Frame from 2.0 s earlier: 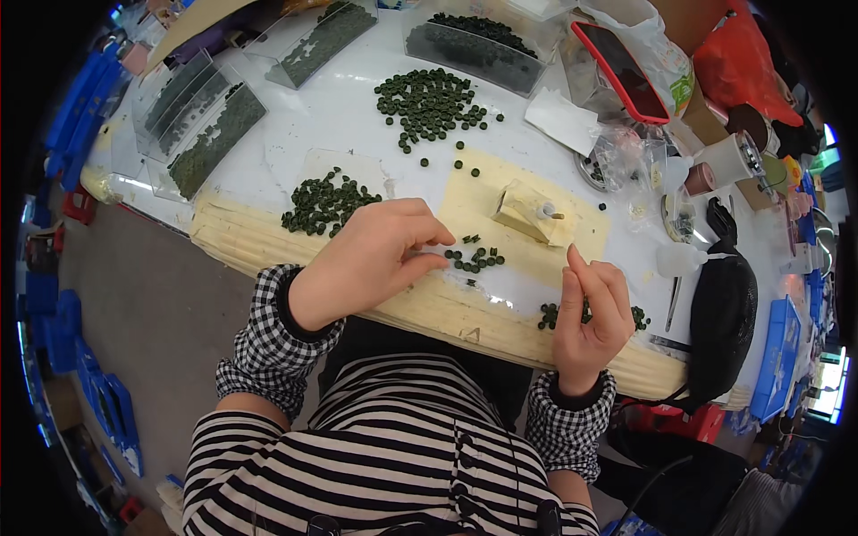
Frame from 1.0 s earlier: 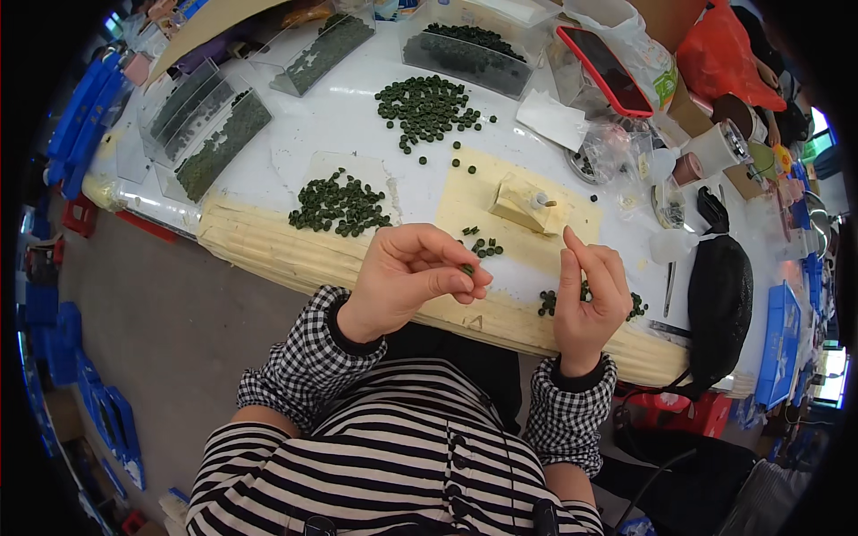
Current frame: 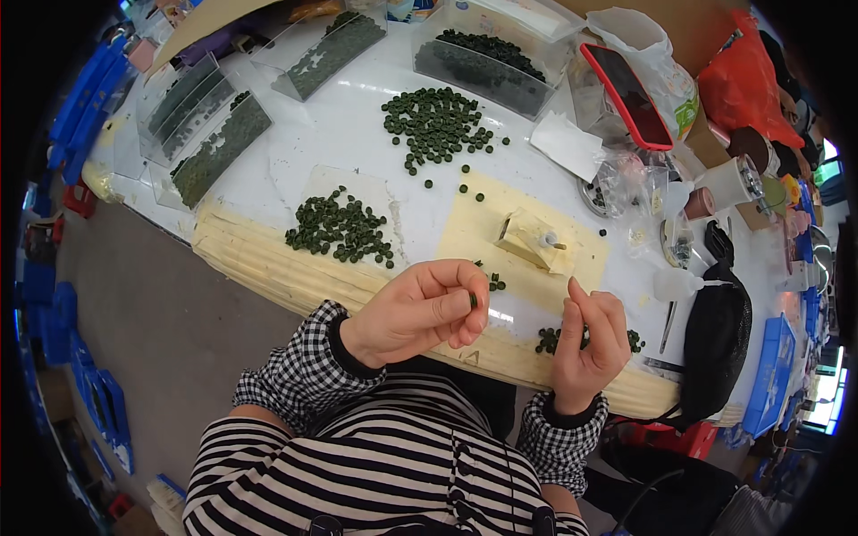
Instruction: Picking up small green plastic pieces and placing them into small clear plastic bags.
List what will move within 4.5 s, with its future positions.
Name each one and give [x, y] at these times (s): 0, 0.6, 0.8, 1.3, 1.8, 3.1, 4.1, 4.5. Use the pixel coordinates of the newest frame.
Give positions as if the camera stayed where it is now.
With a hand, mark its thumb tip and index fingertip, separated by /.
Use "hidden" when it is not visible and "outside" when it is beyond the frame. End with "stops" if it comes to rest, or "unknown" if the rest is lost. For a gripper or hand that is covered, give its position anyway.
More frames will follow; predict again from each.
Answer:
small green plastic piece: [472, 300] [485, 296] [491, 297] [492, 297] [489, 295] [488, 300] [485, 294] [480, 293]
left hand: [461, 295]/[479, 305] [464, 289]/[496, 287] [472, 294]/[498, 291] [479, 308]/[501, 279] [474, 306]/[490, 280] [475, 308]/[488, 285] [468, 303]/[490, 283] [457, 291]/[486, 285]
right hand: [568, 302]/[573, 282] [497, 329]/[502, 304] [490, 328]/[496, 302] [488, 328]/[495, 300] [484, 330]/[491, 300] [483, 331]/[487, 301] [501, 326]/[506, 297] [574, 263]/[585, 236]

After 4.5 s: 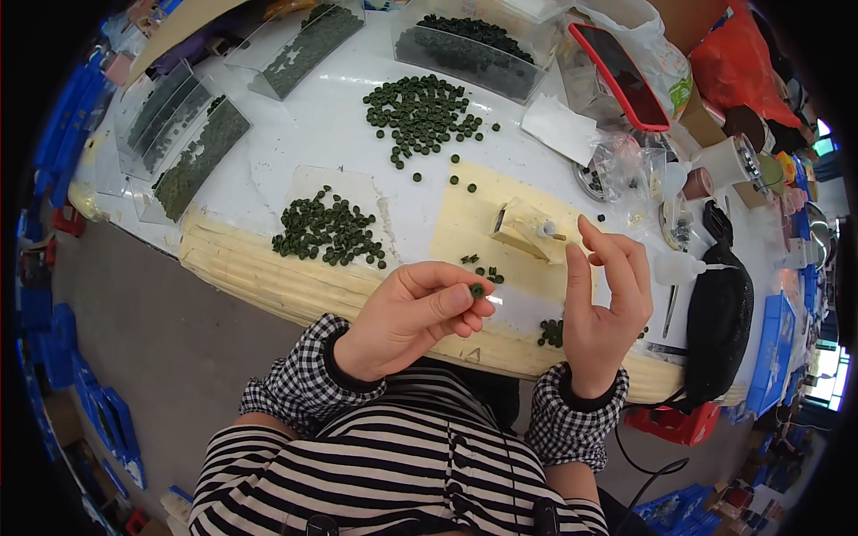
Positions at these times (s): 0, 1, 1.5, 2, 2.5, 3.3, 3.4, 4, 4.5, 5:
small green plastic piece: [477, 291] [485, 294] [482, 300] [482, 300] [484, 297] [484, 297] [483, 296] [477, 277] [485, 278] [485, 275]
thin needle with brass handle: [558, 237] [558, 237] [558, 237] [558, 237] [558, 237] [558, 237] [558, 237] [558, 235] [507, 283] [501, 279]
left hand: [453, 290]/[483, 282] [471, 302]/[479, 278] [468, 307]/[478, 288] [468, 307]/[479, 290] [469, 305]/[480, 287] [468, 307]/[478, 288] [469, 306]/[479, 283] [452, 273]/[484, 268] [460, 278]/[490, 271] [462, 274]/[489, 271]
right hand: [573, 253]/[584, 225] [488, 324]/[489, 292] [479, 330]/[482, 301] [481, 329]/[482, 302] [484, 329]/[485, 300] [486, 328]/[485, 299] [486, 327]/[484, 298] [568, 247]/[575, 224] [564, 300]/[565, 281] [539, 292]/[544, 278]

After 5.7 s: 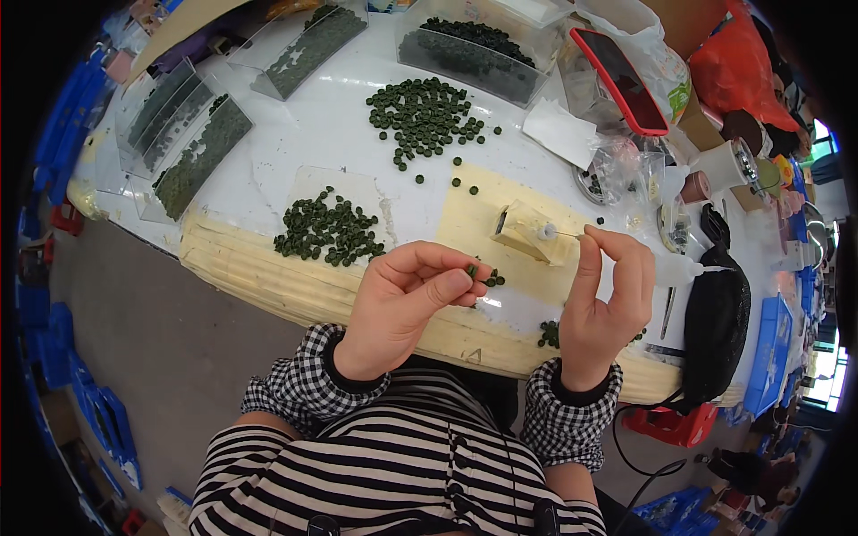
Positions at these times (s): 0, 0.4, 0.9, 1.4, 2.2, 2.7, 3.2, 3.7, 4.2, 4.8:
small green plastic piece: [472, 272] [474, 285] [473, 288] [481, 293] [480, 300] stops
left hand: [453, 279]/[466, 261] [459, 291]/[467, 276] [457, 298]/[462, 277] [464, 308]/[475, 281] [465, 307]/[475, 285] [466, 309]/[474, 287] [469, 308]/[476, 284] [468, 307]/[478, 285] [474, 314]/[478, 289] [475, 315]/[476, 295]
right hand: [586, 239]/[594, 234] [568, 244]/[579, 223] [481, 314]/[481, 285] [485, 314]/[485, 286] [479, 325]/[480, 297] [479, 325]/[478, 299] [485, 320]/[484, 294] [491, 321]/[488, 296] [484, 317]/[488, 293] [484, 316]/[488, 289]

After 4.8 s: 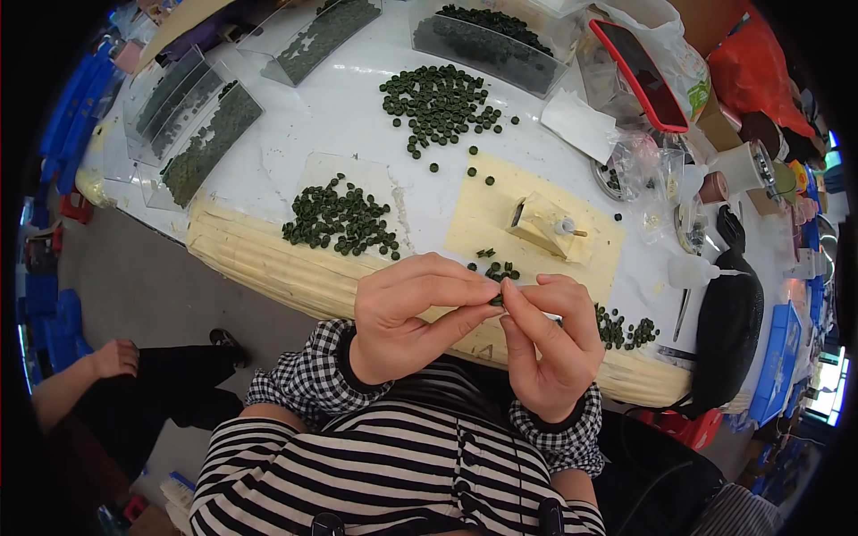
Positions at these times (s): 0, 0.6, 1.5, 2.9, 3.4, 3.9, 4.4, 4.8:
small green plastic piece: [497, 299] [504, 293] [496, 290] [446, 165] [437, 160] stops
small green plastic piece: [472, 267] [472, 267] [472, 267] [472, 267] [474, 267] [502, 284] [498, 291] [498, 293]
left hand: [487, 310]/[490, 289] [488, 309]/[493, 286] [484, 301]/[493, 274] [440, 222]/[457, 200] [463, 274]/[474, 260] [481, 295]/[496, 274] [485, 304]/[498, 279] [486, 298]/[495, 282]
right hand: [497, 312]/[502, 284] [500, 314]/[508, 276] [497, 320]/[502, 290] [548, 315]/[558, 283] [553, 314]/[562, 286] [498, 317]/[503, 292] [498, 314]/[503, 288] [506, 312]/[511, 288]

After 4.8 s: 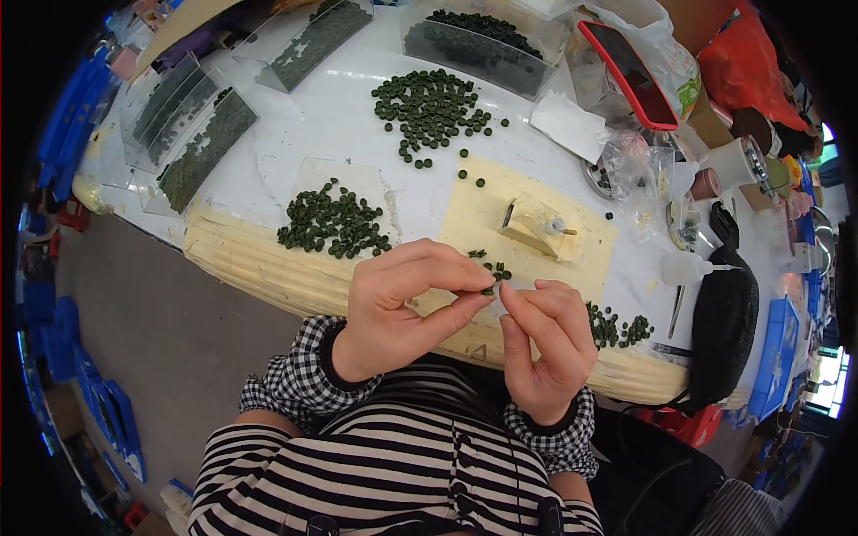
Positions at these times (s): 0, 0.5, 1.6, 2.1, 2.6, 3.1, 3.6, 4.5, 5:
small green plastic piece: [488, 291] [484, 293] [488, 288] [492, 287] [495, 289] [494, 288] [488, 275] [493, 281] [477, 269]
thin needle with brass handle: [568, 232] [568, 232] [568, 232] [568, 232] [568, 232] [568, 232] [569, 227] [529, 281] [582, 229]
left hand: [478, 298]/[486, 281] [476, 301]/[481, 285] [471, 294]/[489, 277] [470, 289]/[492, 278] [477, 305]/[493, 278] [477, 301]/[490, 277] [463, 281]/[491, 263] [468, 285]/[497, 266] [464, 282]/[475, 258]

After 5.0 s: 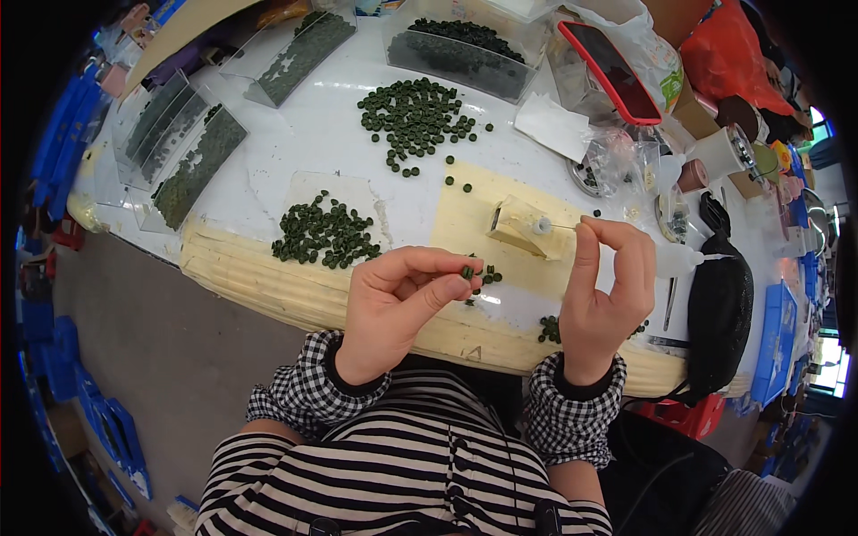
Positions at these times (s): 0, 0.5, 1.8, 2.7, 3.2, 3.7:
small green plastic piece: [466, 272] [475, 282] [480, 286] stops
left hand: [456, 285]/[465, 262] [462, 298]/[473, 270] [464, 301]/[476, 276] [463, 298]/[474, 283] stops
right hand: [583, 229]/[589, 228] [513, 294]/[518, 265] [484, 318]/[483, 285] stops

